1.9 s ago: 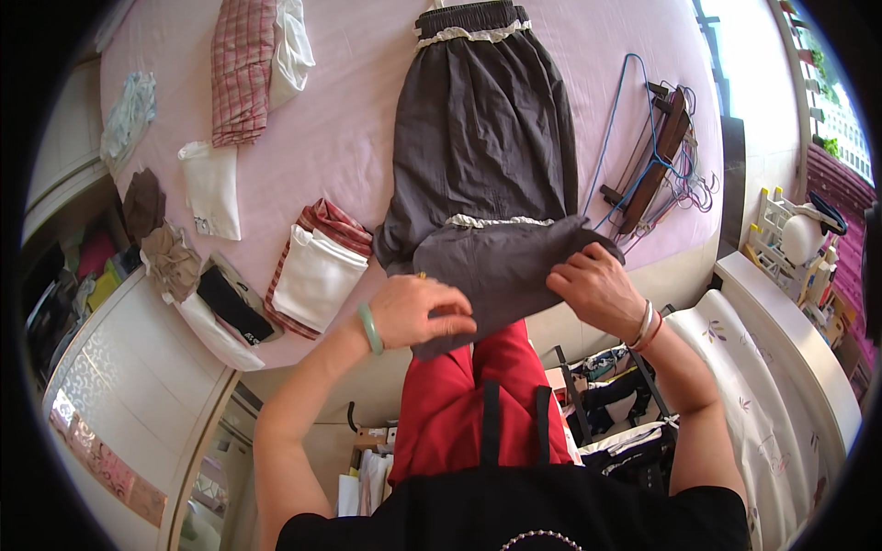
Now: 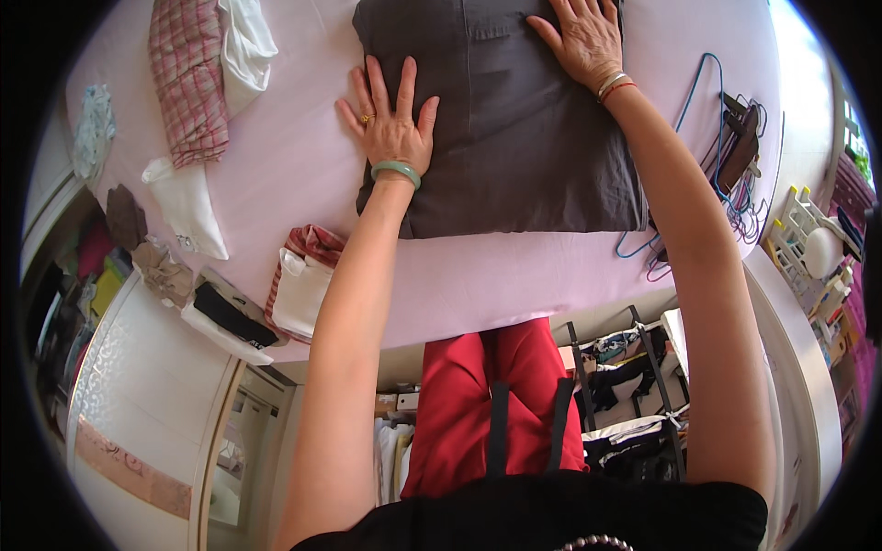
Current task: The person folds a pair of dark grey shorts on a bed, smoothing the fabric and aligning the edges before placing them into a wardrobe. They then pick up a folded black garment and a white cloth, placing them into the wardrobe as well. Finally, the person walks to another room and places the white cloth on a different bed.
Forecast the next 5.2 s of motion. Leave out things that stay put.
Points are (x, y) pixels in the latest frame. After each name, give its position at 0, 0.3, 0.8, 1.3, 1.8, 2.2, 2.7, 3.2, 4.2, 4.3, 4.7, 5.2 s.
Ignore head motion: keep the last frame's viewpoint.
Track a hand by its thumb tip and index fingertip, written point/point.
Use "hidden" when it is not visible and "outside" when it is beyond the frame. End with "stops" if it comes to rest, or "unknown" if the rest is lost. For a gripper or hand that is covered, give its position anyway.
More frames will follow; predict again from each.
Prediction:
dark grey shorts: (499, 117) (506, 184) (523, 226) (536, 268) (494, 113) (494, 113) (494, 113) (494, 113) (500, 158) (506, 162) outside (502, 203)
left hand: (436, 97)/(413, 57) (356, 233)/(341, 227) (396, 325)/(385, 321) (391, 352)/(387, 348) (466, 361)/(465, 345) (511, 198)/(509, 153) (510, 142)/(509, 79) (493, 12)/outside (469, 94)/(450, 41) (471, 129)/(440, 56) unknown
right hand: (532, 20)/outside (630, 175)/(646, 151) (628, 305)/(629, 300) (650, 332)/(653, 330) (609, 339)/(647, 322) (557, 197)/(588, 148) (594, 140)/(624, 80) (546, 8)/outside (575, 68)/(572, 18) (606, 99)/(608, 42) unknown

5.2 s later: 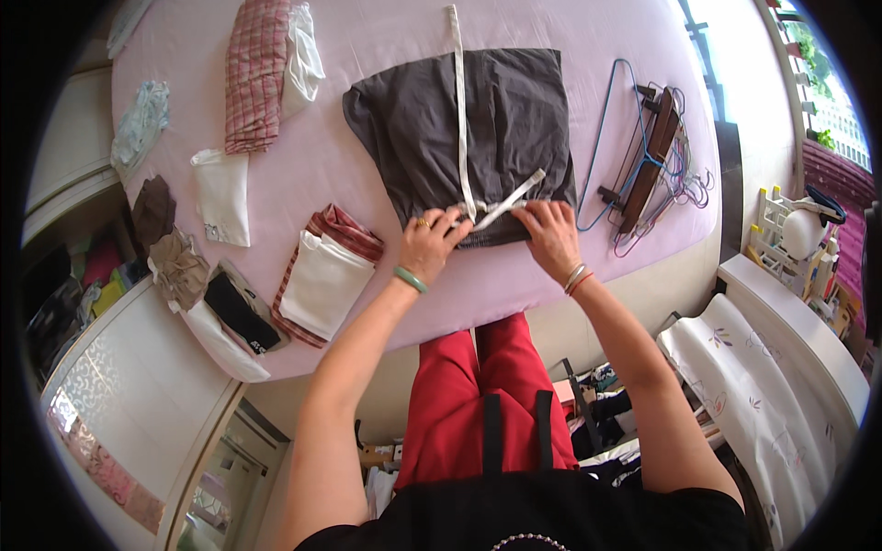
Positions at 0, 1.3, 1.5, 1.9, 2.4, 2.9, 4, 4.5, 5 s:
left hand: (452, 236)/(468, 223) (424, 169)/(423, 161) (386, 120)/(383, 117) (373, 73)/(372, 90) (380, 81)/(377, 94) (407, 120)/(384, 117) (477, 178)/(483, 153) (485, 182)/(491, 162) (478, 183)/(482, 158)
right hand: (533, 230)/(518, 207) (519, 162)/(515, 154) (539, 112)/(541, 112) (535, 51)/(546, 63) (529, 55)/(541, 61) (502, 93)/(511, 67) (486, 154)/(482, 130) (504, 175)/(499, 148) (505, 180)/(500, 155)

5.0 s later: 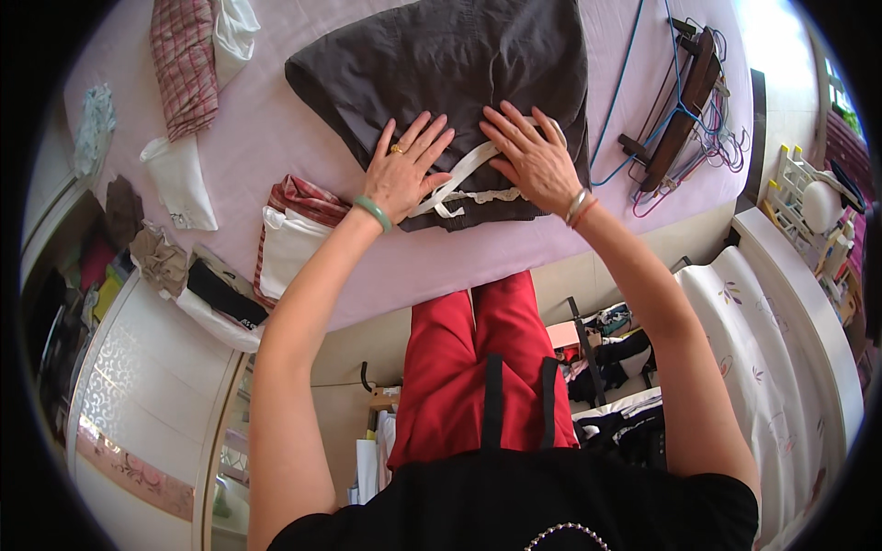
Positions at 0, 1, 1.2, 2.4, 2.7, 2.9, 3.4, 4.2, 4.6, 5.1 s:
dark grey shorts: (458, 99) (445, 92) (446, 87) (438, 55) stops
left hand: (448, 172)/(454, 129) (463, 109)/(476, 99) (454, 93)/(474, 93) (265, 44)/(280, 57) (277, 30)/(286, 37) (289, 35)/(277, 14) outside (351, 8)/outside (314, 23)/outside outside
right hand: (492, 164)/(484, 123) (474, 191)/(439, 169) (474, 181)/(431, 160) outside outside outside outside outside outside outside

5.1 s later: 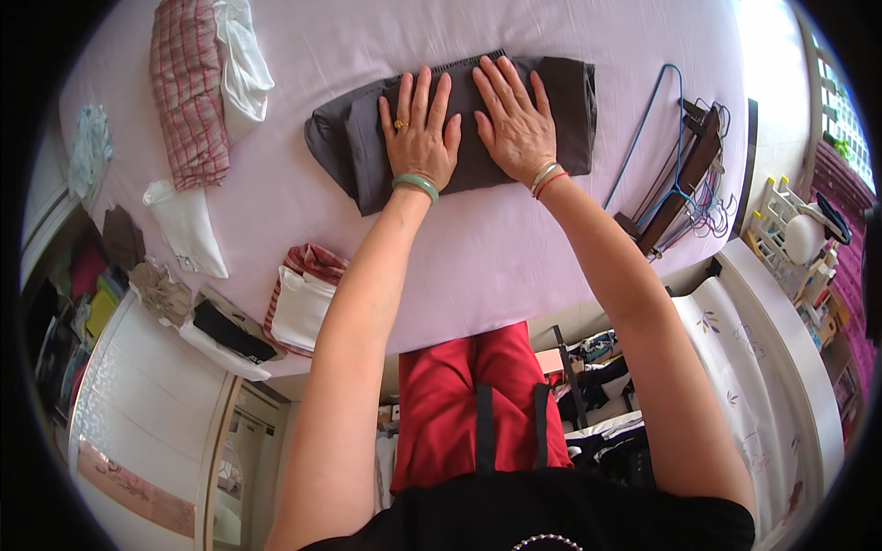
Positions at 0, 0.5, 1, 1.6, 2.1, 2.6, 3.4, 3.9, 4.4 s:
dark grey shorts: (462, 127) (462, 127) (462, 127) (422, 162) (345, 248) (291, 268) (254, 345) (229, 376) (206, 382)
left hand: (456, 114)/(447, 75) (446, 99)/(434, 58) (313, 236)/(274, 211) (352, 273)/(371, 260) (265, 323)/(274, 305) (236, 386)/(224, 375) (252, 436)/(240, 438) (233, 447)/(230, 451) (209, 444)/(210, 445)
right hand: (478, 112)/(477, 69) (465, 93)/(463, 49) (509, 188)/(530, 132) (353, 250)/(383, 205) (284, 314)/(292, 302) (252, 374)/(253, 367) (241, 429)/(241, 424) (226, 449)/(222, 438) (210, 437)/(202, 434)

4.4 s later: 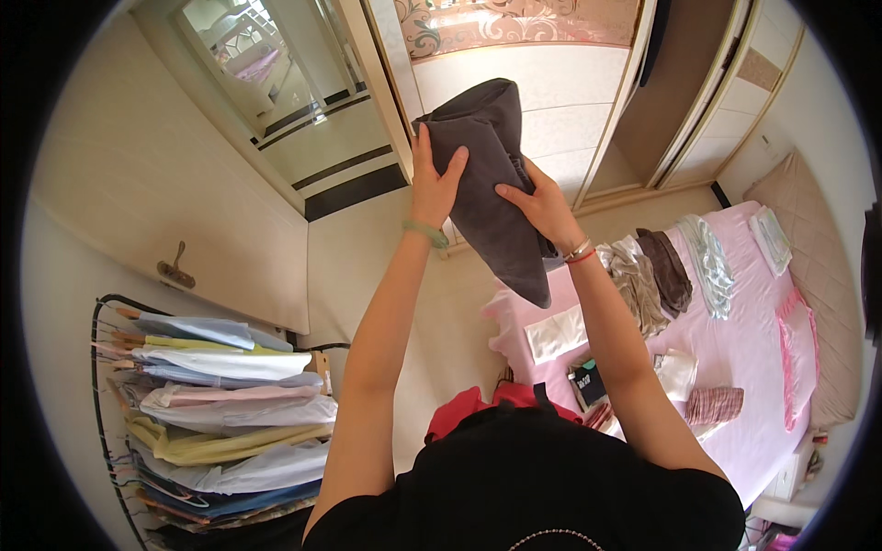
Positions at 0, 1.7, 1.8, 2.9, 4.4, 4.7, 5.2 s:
dark grey shorts: (489, 186) (465, 147) (466, 147) (501, 156) (505, 217) (462, 242) (452, 234)
white sliding wardrobe door with pink band: (537, 83) (500, 55) (503, 55) (542, 73) (526, 160) stops
left hand: (462, 150)/(423, 127) (425, 79)/(398, 72) (427, 78)/(400, 71) (468, 67)/(447, 55) (483, 134)/(477, 134) (466, 165)/(465, 169) (460, 161)/(454, 158)
right hand: (499, 190)/(503, 158) (445, 99)/(420, 93) (447, 99)/(422, 92) (484, 110)/(475, 91) (511, 142)/(527, 140) (498, 167)/(494, 175) (474, 185)/(477, 187)

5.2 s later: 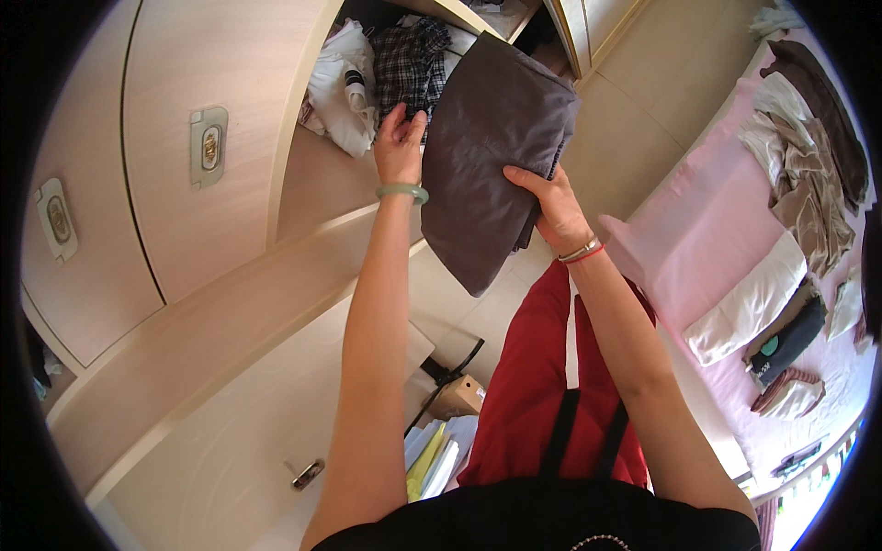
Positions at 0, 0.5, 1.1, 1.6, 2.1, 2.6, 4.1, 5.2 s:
dark grey shorts: (493, 154) (512, 143) (507, 141) (447, 125) (455, 129) (457, 141) (488, 137) (380, 109)
white garment with dark striped trim: (340, 87) (340, 87) (340, 87) (330, 77) (351, 74) (384, 89) (395, 84) (451, 84)
left hand: (424, 111)/(405, 103) (431, 116)/(394, 74) (426, 142)/(419, 96) (350, 105)/(311, 106) (363, 103)/(332, 103) (387, 109)/(377, 92) (401, 113)/(399, 69) (369, 176)/(374, 151)
right hand: (507, 168)/(509, 147) (528, 156)/(527, 138) (527, 149)/(523, 134) (464, 146)/(463, 128) (467, 128)/(474, 121) (462, 133)/(472, 125) (496, 160)/(501, 142) (380, 115)/(402, 79)

